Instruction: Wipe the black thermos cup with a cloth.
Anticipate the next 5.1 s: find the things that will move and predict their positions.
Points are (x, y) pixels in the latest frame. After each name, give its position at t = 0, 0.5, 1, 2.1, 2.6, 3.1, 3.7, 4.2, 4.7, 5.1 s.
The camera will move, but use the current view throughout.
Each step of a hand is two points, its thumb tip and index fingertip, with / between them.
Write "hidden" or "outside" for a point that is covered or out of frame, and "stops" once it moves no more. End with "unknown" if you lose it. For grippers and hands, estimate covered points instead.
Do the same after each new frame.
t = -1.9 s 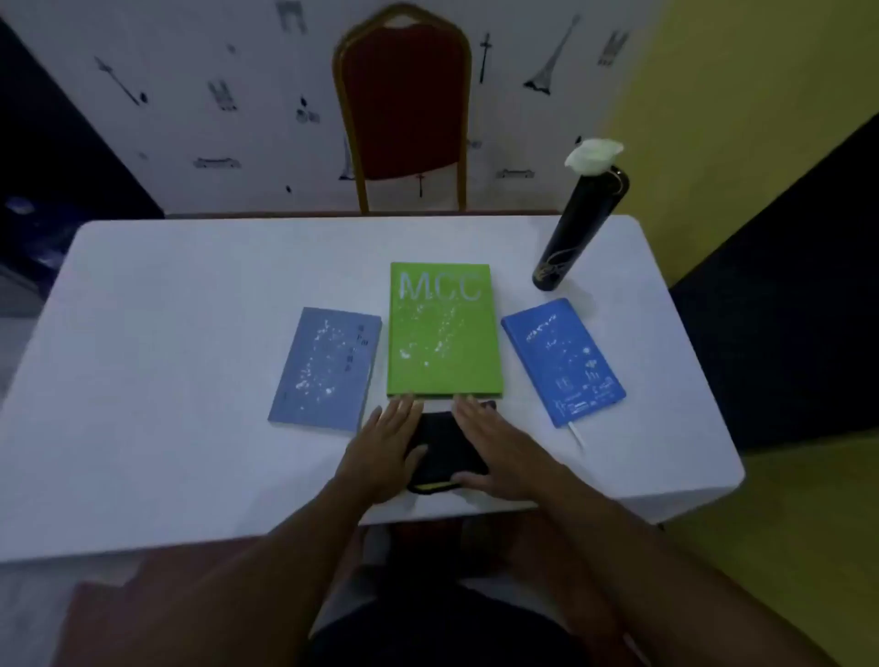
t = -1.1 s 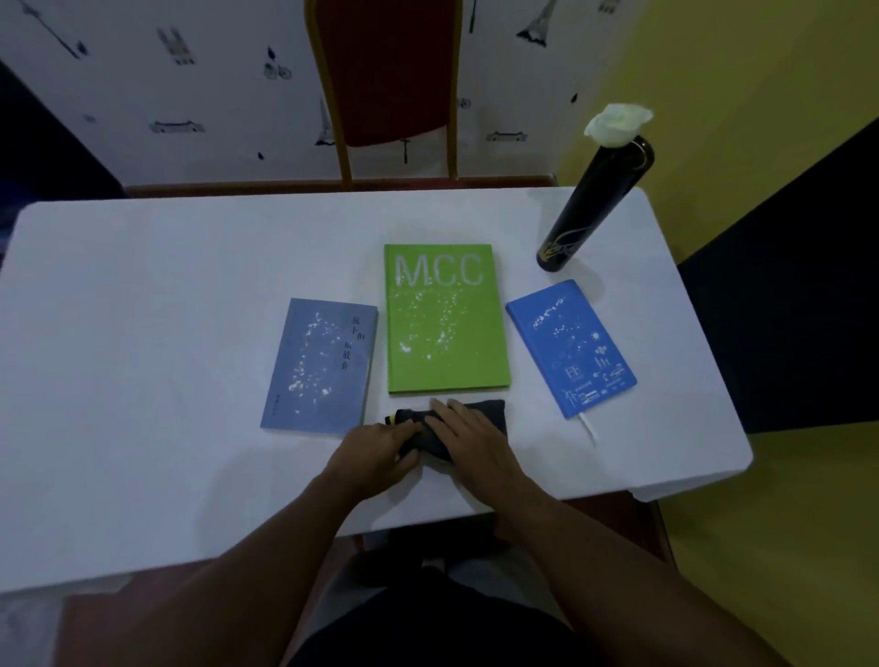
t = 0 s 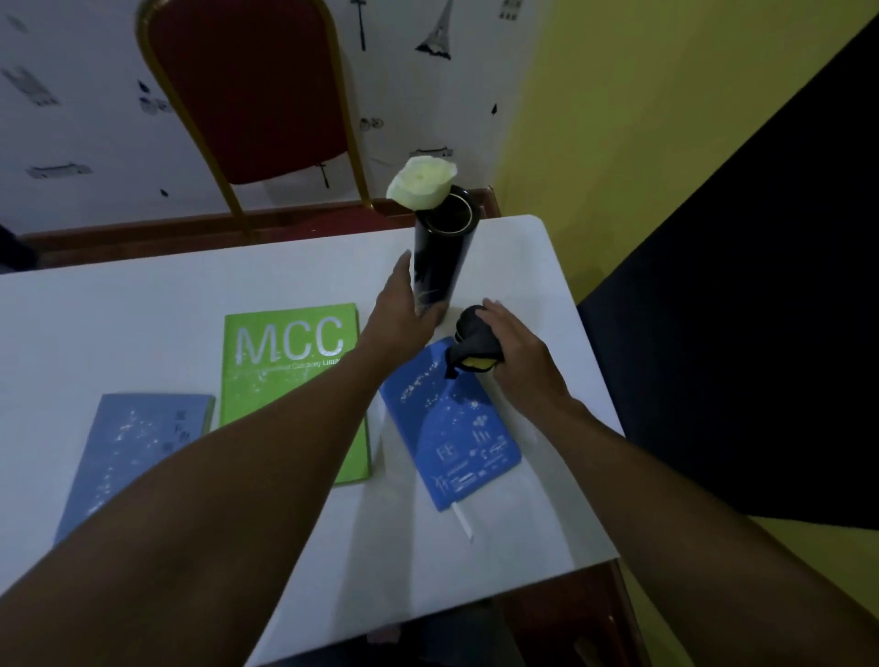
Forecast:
black thermos cup with white rose: (442, 252) (432, 259) (378, 243) (431, 264) (426, 253) (414, 253) (438, 266) (425, 259) (433, 259) (444, 270)
dark gray and yellow cloth: (474, 342) (511, 283) (406, 349) (457, 220) (428, 364) (459, 272) (465, 298) (431, 394) (456, 260) (480, 264)
left hand: (446, 304)/(412, 256) (450, 278)/(426, 255) (379, 240)/(389, 230) (413, 204)/(463, 221) (407, 187)/(452, 212) (388, 193)/(440, 221) (449, 198)/(456, 228) (442, 195)/(434, 215) (423, 206)/(466, 226) (462, 209)/(470, 229)
right hand: (491, 349)/(486, 314) (534, 285)/(515, 265) (427, 378)/(418, 323) (451, 267)/(462, 189) (435, 373)/(428, 340) (464, 287)/(456, 230) (468, 330)/(478, 258) (426, 411)/(434, 366) (468, 308)/(470, 231) (491, 305)/(508, 226)

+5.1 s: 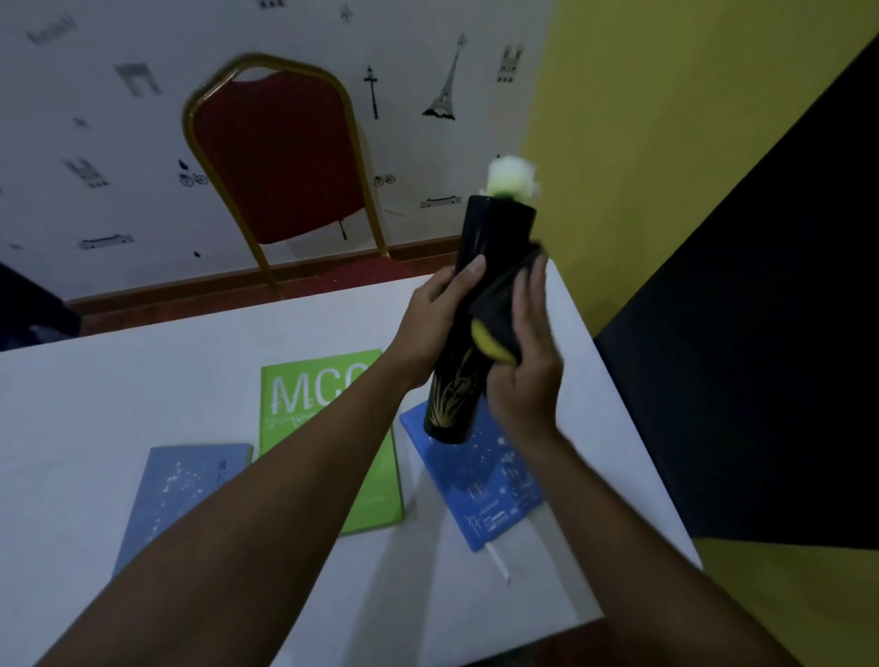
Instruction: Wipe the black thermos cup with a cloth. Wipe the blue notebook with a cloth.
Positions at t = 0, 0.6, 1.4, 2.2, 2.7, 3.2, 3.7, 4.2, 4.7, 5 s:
black thermos cup with white rose: (467, 316) (493, 311) (617, 340) (624, 345) (629, 335) (650, 335) stops
dark gray and yellow cloth: (500, 309) (498, 387) (628, 459) (617, 445) (597, 439) (599, 441) (485, 402) (469, 441) (496, 454) (466, 426)
left hand: (481, 263)/(488, 278) (515, 275)/(504, 270) (631, 346)/(613, 306) (616, 407)/(588, 362) (612, 389)/(600, 356) (544, 403)/(531, 367) (454, 488)/(401, 414) stops
right hand: (512, 346)/(523, 274) (510, 408)/(517, 353) (654, 496)/(643, 434) (625, 475)/(627, 435) (593, 472)/(604, 421) (603, 474)/(609, 419) (484, 403)/(489, 383) (457, 472)/(439, 440) (499, 481)/(470, 455) (462, 456)/(438, 425)

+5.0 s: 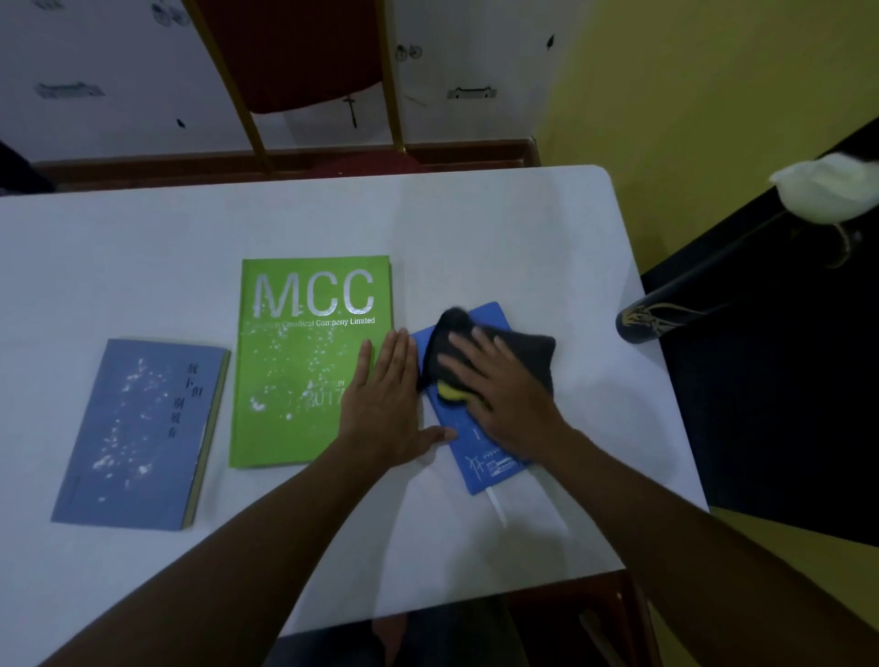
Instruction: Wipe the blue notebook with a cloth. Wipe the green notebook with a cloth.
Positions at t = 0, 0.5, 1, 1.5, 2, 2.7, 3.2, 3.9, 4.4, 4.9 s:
dark gray and yellow cloth: (481, 358) (479, 342) (484, 357) (504, 418) (380, 298) (282, 309) (326, 283) (302, 353) (327, 340) (329, 409)
left hand: (460, 425)/(410, 334) (459, 426)/(410, 335) (457, 428)/(409, 333) (446, 424)/(408, 339) (216, 394)/(222, 349) (217, 375)/(233, 327) (226, 376)/(231, 326) (240, 464)/(231, 331) (243, 463)/(234, 330) (248, 458)/(234, 328)
right hand: (472, 391)/(448, 352) (467, 370)/(444, 326) (475, 390)/(453, 348) (507, 449)/(476, 405) (380, 310)/(378, 265) (284, 343)/(235, 307) (320, 310)/(286, 269) (282, 394)/(249, 347) (323, 377)/(297, 335) (338, 444)/(293, 410)

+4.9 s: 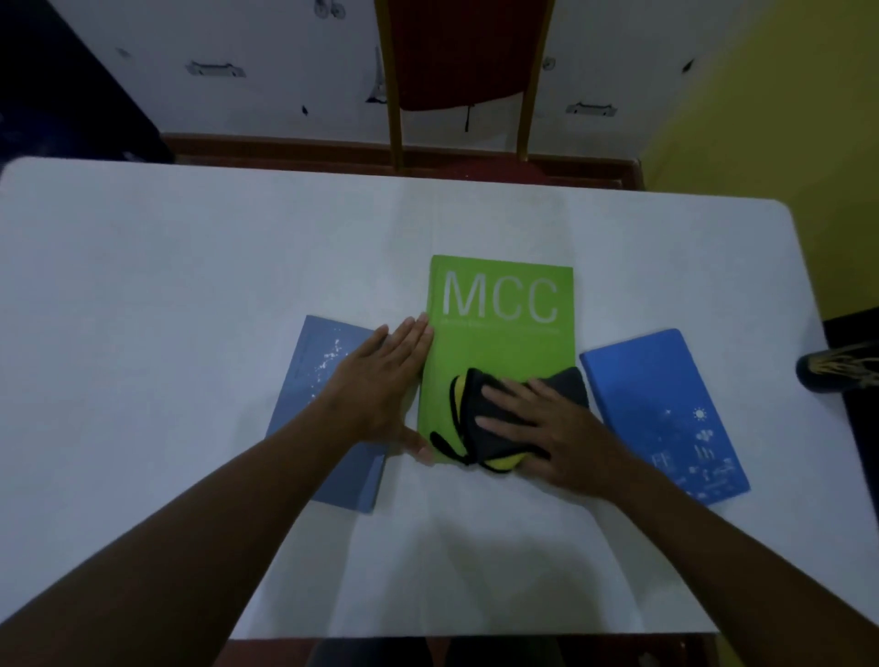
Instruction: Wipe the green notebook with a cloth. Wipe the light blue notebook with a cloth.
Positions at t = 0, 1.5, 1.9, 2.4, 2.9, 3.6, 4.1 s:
dark gray and yellow cloth: (511, 415) (475, 355) (359, 370) (354, 435) (351, 435) (358, 472) (447, 476)
light blue notebook: (327, 406) (344, 413) (334, 409) stops
left hand: (438, 453)/(429, 322) (340, 415)/(329, 363) (267, 471)/(266, 423) (267, 477)/(255, 426) (265, 477)/(261, 429) (273, 503)/(258, 433) (419, 524)/(429, 458)
right hand: (514, 451)/(478, 412) (483, 398)/(463, 339) (335, 417)/(302, 377) (316, 494)/(286, 456) (305, 500)/(278, 459) (360, 530)/(311, 489) (434, 543)/(421, 487)

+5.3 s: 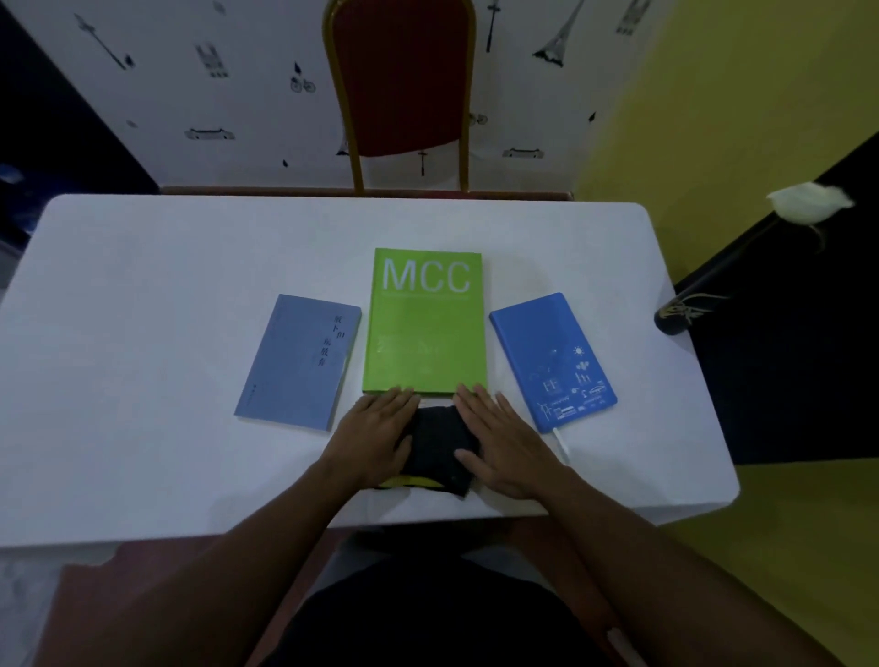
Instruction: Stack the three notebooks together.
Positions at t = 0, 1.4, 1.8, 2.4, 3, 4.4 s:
bright blue notebook: (552, 360) (460, 332) (429, 331) (421, 322) (412, 317) hidden
light blue notebook: (301, 360) (301, 360) (301, 360) (301, 360) (304, 359) (419, 319)
left hand: (409, 440)/(412, 403) (430, 340)/(430, 327) (395, 348)/(387, 332) (368, 343)/(361, 323) (272, 368)/(248, 357) (385, 314)/(386, 313)
right hand: (458, 447)/(460, 392) (485, 337)/(493, 325) (448, 344)/(465, 343) (444, 330)/(458, 331) (310, 401)/(328, 359) (436, 330)/(474, 317)

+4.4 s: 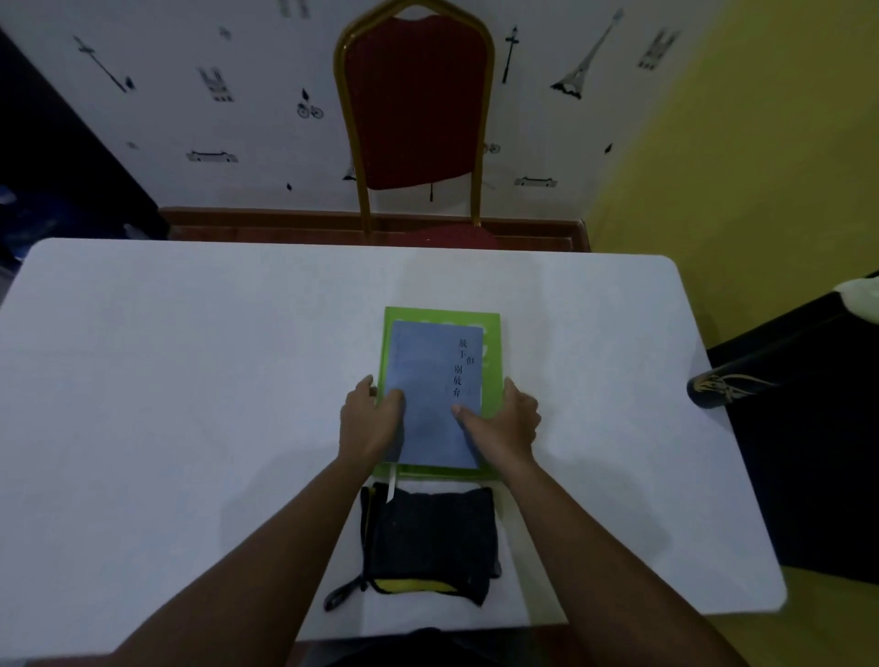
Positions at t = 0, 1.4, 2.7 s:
green MCC notebook: (439, 388) (451, 323) (599, 405)
light blue notebook: (433, 393) (438, 379) (589, 424)
left hand: (397, 393)/(397, 389) (396, 393)/(379, 338) (568, 420)/(545, 428)
right hand: (452, 409)/(493, 389) (459, 396)/(496, 347) (636, 423)/(639, 414)

